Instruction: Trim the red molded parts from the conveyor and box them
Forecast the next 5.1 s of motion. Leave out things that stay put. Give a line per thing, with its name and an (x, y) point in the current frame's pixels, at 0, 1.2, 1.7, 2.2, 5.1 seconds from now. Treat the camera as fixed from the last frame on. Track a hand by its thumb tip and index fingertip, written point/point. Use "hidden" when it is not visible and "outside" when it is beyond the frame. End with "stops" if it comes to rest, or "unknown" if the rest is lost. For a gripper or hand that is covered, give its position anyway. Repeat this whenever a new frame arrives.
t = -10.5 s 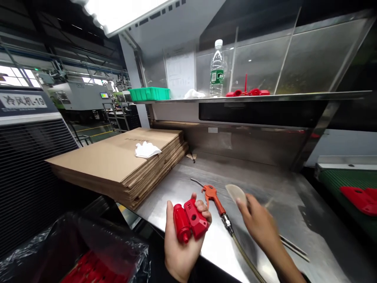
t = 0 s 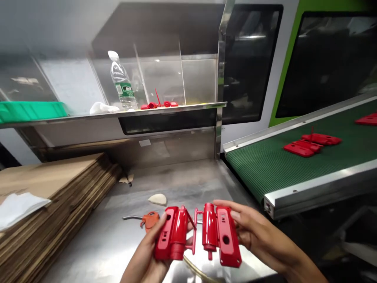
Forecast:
red molded part with nozzle tip: (172, 233) (185, 228) (185, 245) hidden hidden
red molded part with open barrel: (220, 233) (231, 217) (229, 231) (217, 241) (203, 204)
red plastic sprue: (194, 228) (206, 216) (213, 232) (194, 256) outside
left hand: (173, 216)/(179, 212) (161, 215)/(168, 222) (162, 230)/(185, 214) unknown
right hand: (231, 211)/(217, 202) (232, 206)/(221, 205) (233, 217)/(220, 203) (224, 236)/(213, 215) outside

